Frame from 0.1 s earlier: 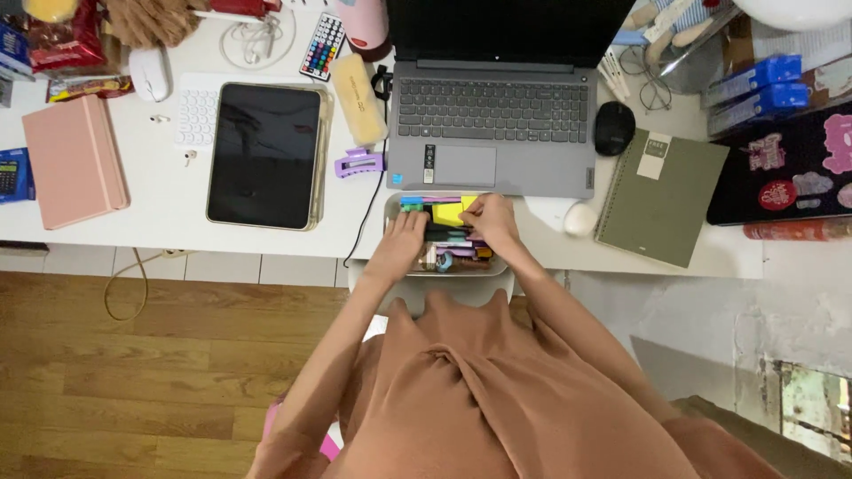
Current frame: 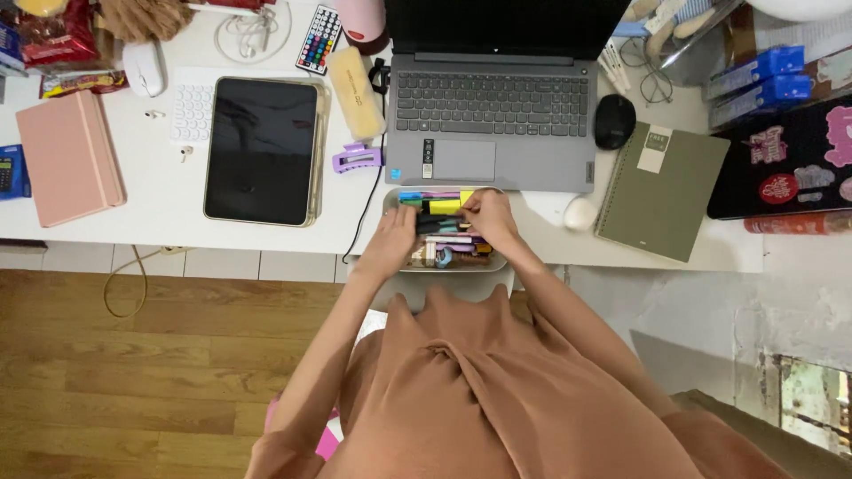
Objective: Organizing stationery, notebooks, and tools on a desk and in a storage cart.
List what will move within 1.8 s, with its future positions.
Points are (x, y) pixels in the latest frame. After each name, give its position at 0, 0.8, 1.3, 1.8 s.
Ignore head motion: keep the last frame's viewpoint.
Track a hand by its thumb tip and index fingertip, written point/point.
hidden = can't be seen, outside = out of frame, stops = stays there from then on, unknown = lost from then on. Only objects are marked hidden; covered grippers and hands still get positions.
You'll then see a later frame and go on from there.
bunch of dark pens: (435, 224) (431, 204) (437, 212) (435, 231)
left hand: (419, 238)/(414, 212) (421, 224)/(408, 200) (424, 232)/(423, 199) (438, 240)/(445, 201)
right hand: (460, 212)/(462, 210) (459, 253)/(452, 227) (453, 255)/(441, 232) (450, 267)/(438, 254)

